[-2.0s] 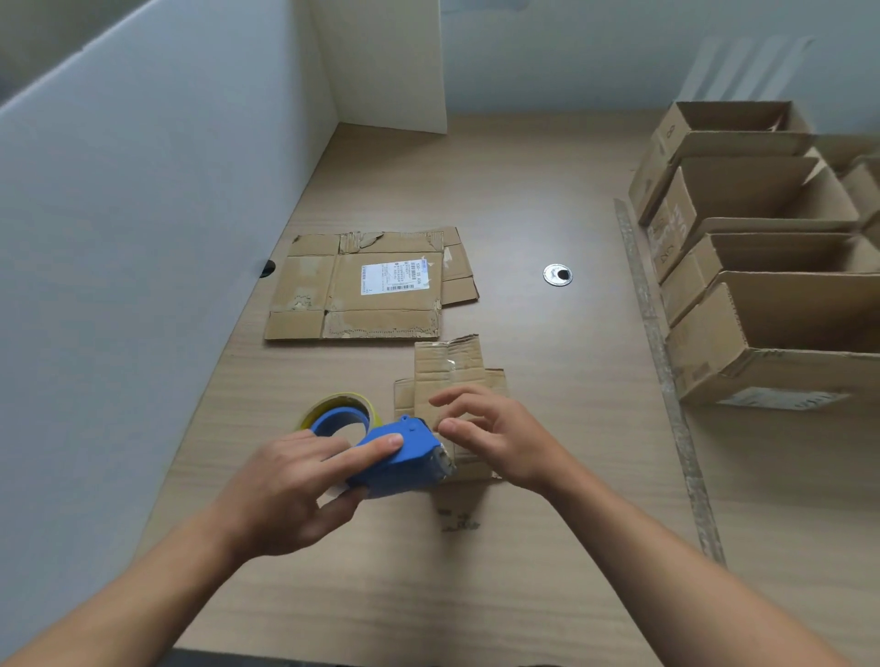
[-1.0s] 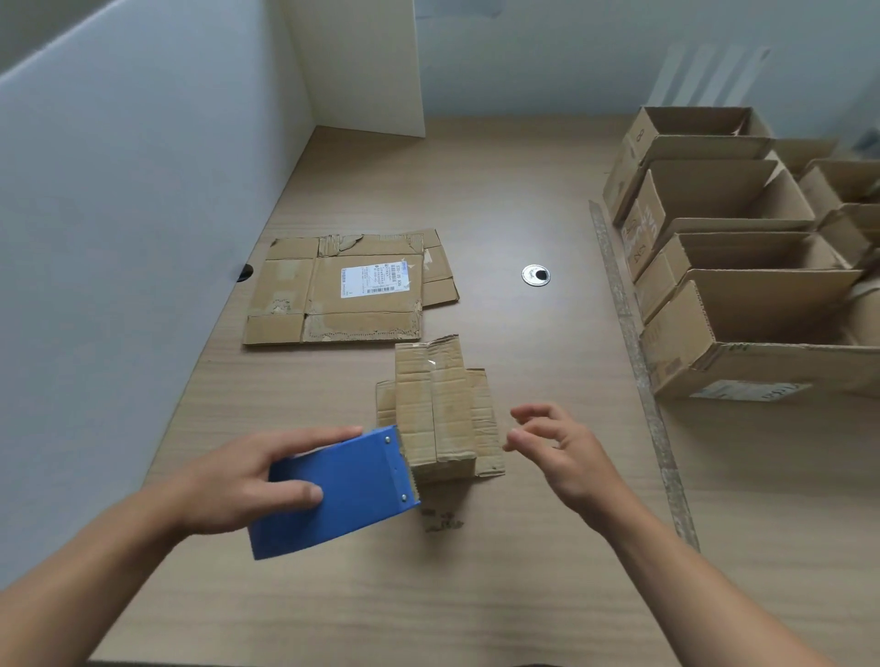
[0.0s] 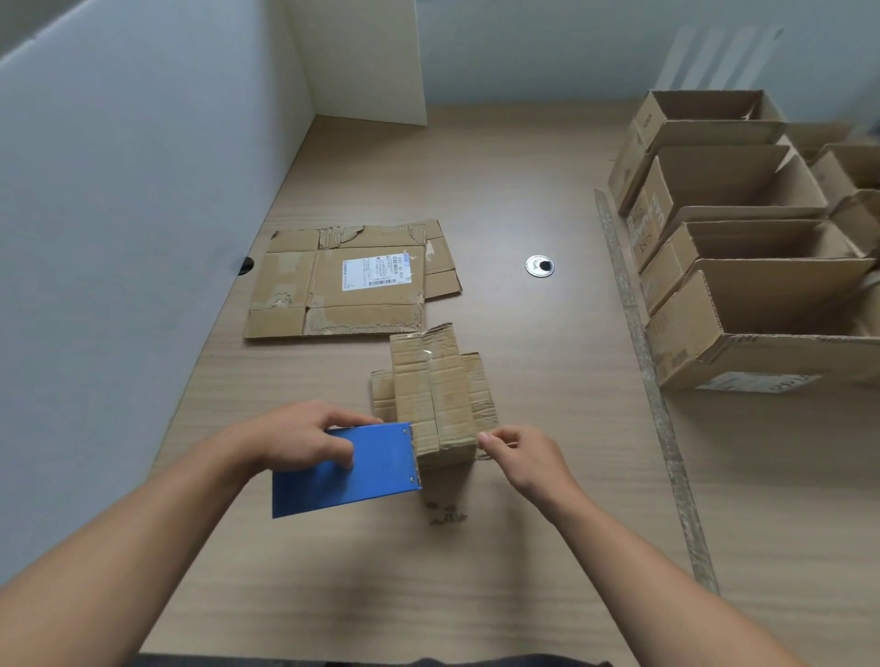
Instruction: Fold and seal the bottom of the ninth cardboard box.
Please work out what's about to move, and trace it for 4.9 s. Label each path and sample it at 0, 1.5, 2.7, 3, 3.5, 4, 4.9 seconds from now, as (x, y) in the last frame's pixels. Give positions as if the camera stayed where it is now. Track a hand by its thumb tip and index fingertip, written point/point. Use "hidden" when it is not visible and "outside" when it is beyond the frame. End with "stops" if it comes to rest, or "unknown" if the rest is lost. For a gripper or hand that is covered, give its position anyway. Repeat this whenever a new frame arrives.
blue tape dispenser: (348, 469) (310, 461) (334, 454) (336, 464) (325, 481) (309, 479) (309, 488)
small cardboard box: (435, 397) (413, 388) (426, 385) (441, 384) (447, 390) (461, 400) (445, 412)
left hand: (346, 460)/(393, 431) (310, 458)/(351, 417) (328, 438)/(340, 388) (330, 453)/(341, 399) (321, 471)/(326, 414) (297, 472)/(306, 413) (297, 482)/(314, 425)
right hand: (477, 437)/(479, 444) (459, 444)/(442, 422) (463, 435)/(447, 412) (482, 431)/(458, 412) (451, 438)/(449, 417) (429, 454)/(425, 416) (419, 460)/(427, 429)

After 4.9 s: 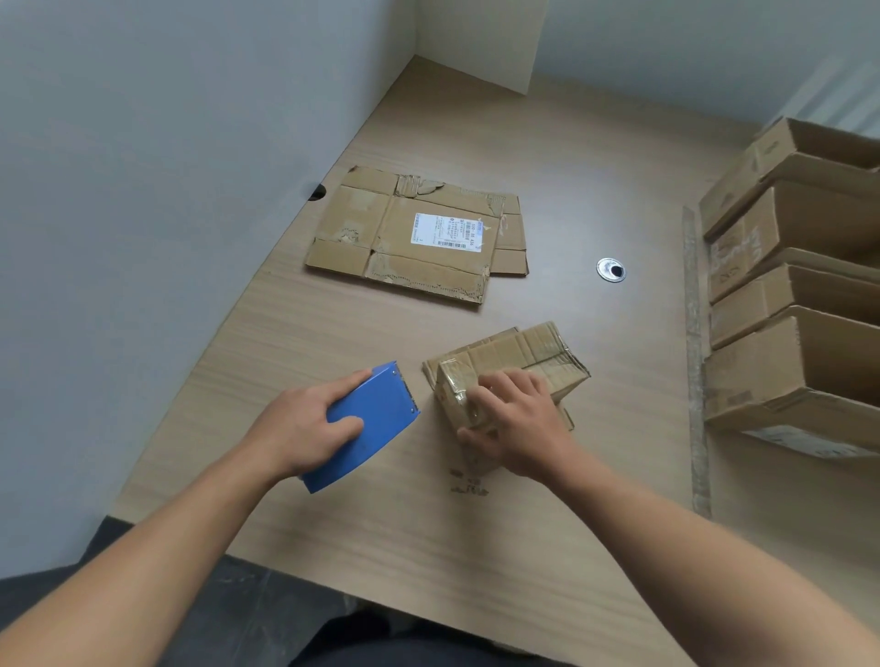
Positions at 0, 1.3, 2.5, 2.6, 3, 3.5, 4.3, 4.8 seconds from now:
blue tape dispenser: (359, 426) (334, 400) (307, 395) (312, 394) (324, 383) (344, 401) (338, 451) (376, 460)
small cardboard box: (506, 389) (465, 405) (449, 409) (451, 408) (464, 394) stops
left hand: (352, 417)/(372, 367) (326, 392)/(359, 337) (299, 386)/(336, 334) (302, 388)/(339, 333) (311, 409)/(348, 360) (324, 428)/(369, 374) (345, 448)/(399, 401) (393, 450)/(431, 426)
right hand: (463, 428)/(477, 400) (461, 442)/(492, 386) (417, 358)/(441, 321) (419, 355)/(440, 319) (416, 386)/(413, 345) (417, 378)/(410, 357) (526, 446)/(519, 464) (530, 445)/(520, 460)

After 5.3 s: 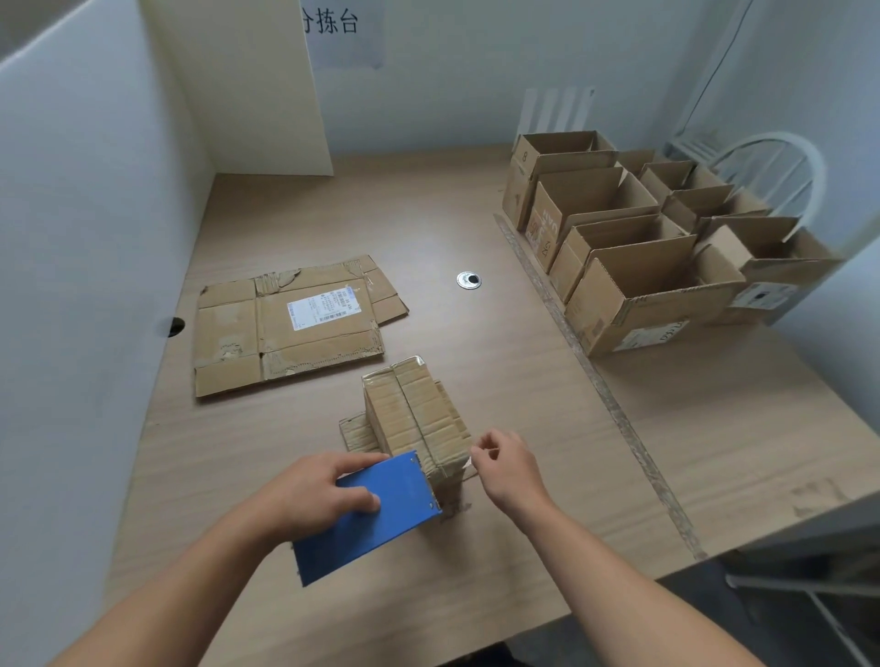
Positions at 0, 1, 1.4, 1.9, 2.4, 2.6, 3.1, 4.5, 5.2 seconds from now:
blue tape dispenser: (366, 517) (366, 508) (357, 509) (298, 537) (321, 509) (326, 509) (360, 493) (268, 527) (268, 527)
small cardboard box: (415, 426) (415, 426) (395, 413) (397, 412) (398, 409) (398, 409) (402, 406) (408, 445) (428, 442)
left hand: (384, 495)/(397, 457) (380, 490)/(400, 451) (369, 492)/(386, 448) (310, 516)/(328, 465) (337, 483)/(344, 438) (343, 482)/(347, 435) (344, 467)/(355, 445) (393, 482)/(354, 453) (420, 465)/(368, 416)
right hand: (472, 449)/(473, 456) (460, 445)/(468, 445) (448, 455)/(408, 427) (426, 449)/(406, 428) (429, 449)/(408, 429) (430, 449)/(408, 432) (432, 458)/(408, 430) (446, 396)/(438, 388) (460, 407)/(450, 372)

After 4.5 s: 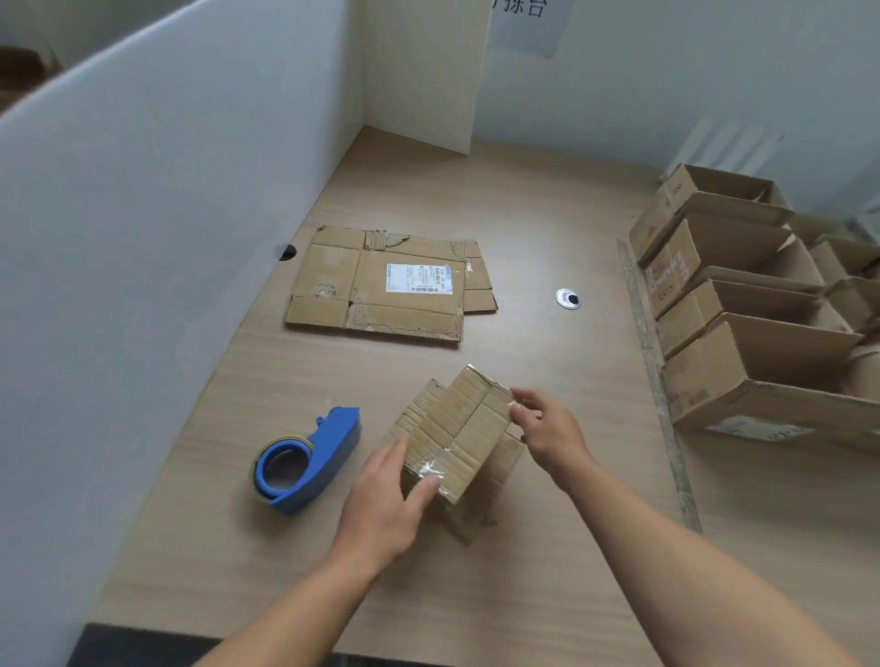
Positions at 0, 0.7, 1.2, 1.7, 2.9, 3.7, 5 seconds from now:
small cardboard box: (458, 440) (492, 443) (496, 442) (501, 447) (498, 438) (534, 427) (530, 442)
left hand: (434, 470)/(405, 427) (464, 464)/(430, 397) (425, 483)/(431, 412) (436, 485)/(438, 412) (419, 430)/(411, 409) (446, 412)/(455, 401) (477, 498)/(428, 403)
right hand: (511, 407)/(505, 396) (521, 423)/(522, 384) (528, 451)/(528, 398) (540, 445)/(542, 401) (542, 418)/(527, 411) (589, 398)/(562, 402) (569, 422)/(562, 398)

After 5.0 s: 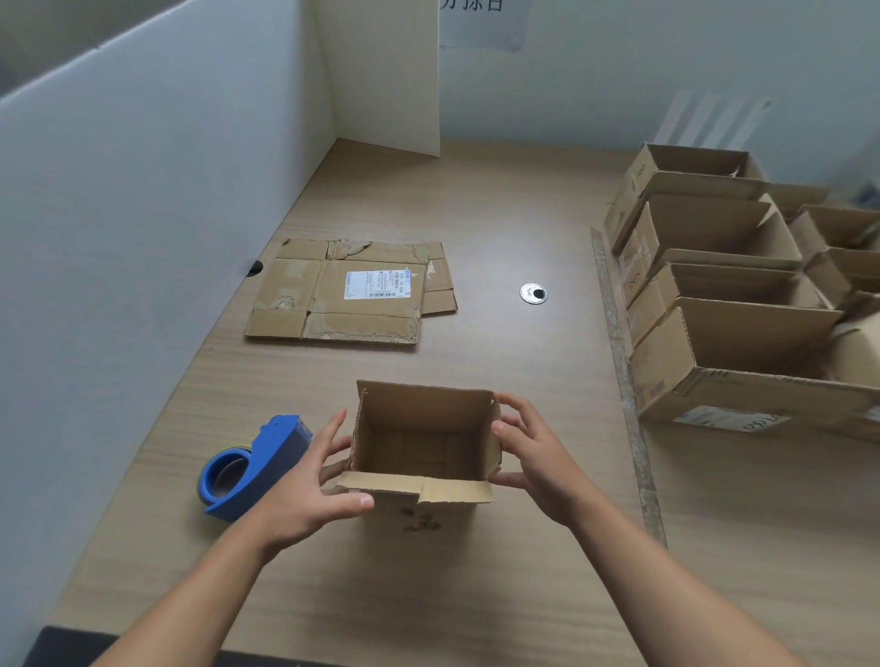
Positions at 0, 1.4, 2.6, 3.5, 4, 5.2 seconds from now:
small cardboard box: (422, 444) (430, 422) (419, 418) (447, 418) (566, 480) outside
left hand: (380, 503)/(348, 408) (389, 462)/(382, 433) (372, 453)/(372, 432) (383, 444)/(379, 411) (446, 440)/(453, 393) outside
right hand: (495, 421)/(487, 397) (460, 463)/(491, 379) (463, 457)/(484, 382) (476, 467)/(515, 395) (603, 496)/(671, 451) outside

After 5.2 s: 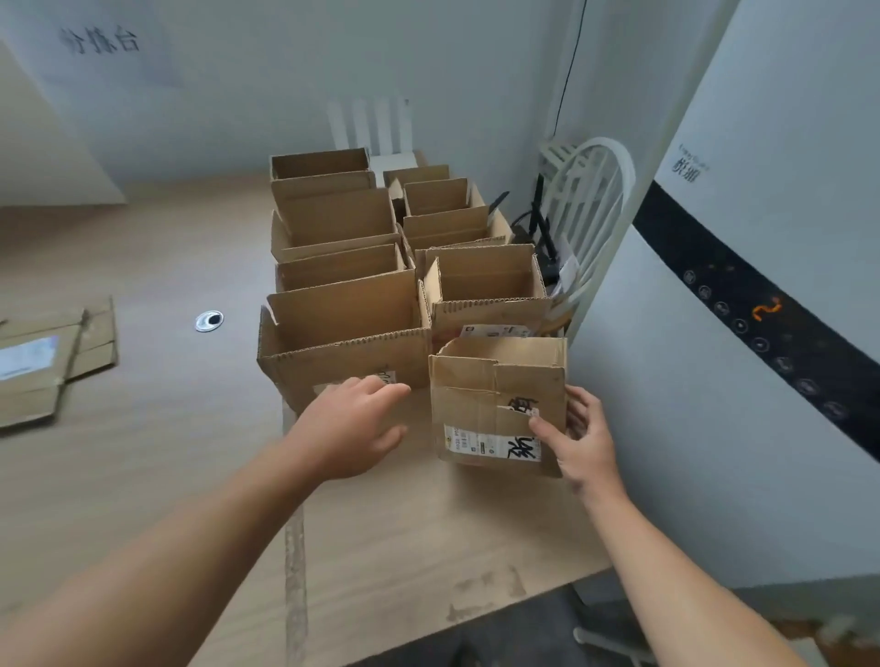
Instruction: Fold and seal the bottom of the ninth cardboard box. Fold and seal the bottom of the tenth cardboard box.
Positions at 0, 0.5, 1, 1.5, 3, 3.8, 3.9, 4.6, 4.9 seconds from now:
small cardboard box: (499, 406) (503, 387) (502, 397) (502, 397) hidden hidden hidden hidden hidden
larger cardboard box with white shipping label: (30, 369) (30, 369) (30, 369) (30, 369) (30, 369) (71, 411) (64, 422) (83, 413) (79, 453)
left hand: (406, 420)/(410, 379) (418, 426)/(411, 393) (394, 445)/(389, 405) (217, 473)/(227, 433) outside outside outside outside outside
right hand: (527, 423)/(557, 390) (524, 418)/(543, 376) (556, 430)/(573, 387) (350, 449)/(374, 442) outside (44, 372)/(97, 368) (51, 378)/(77, 380) outside/(45, 391) outside/(43, 408)

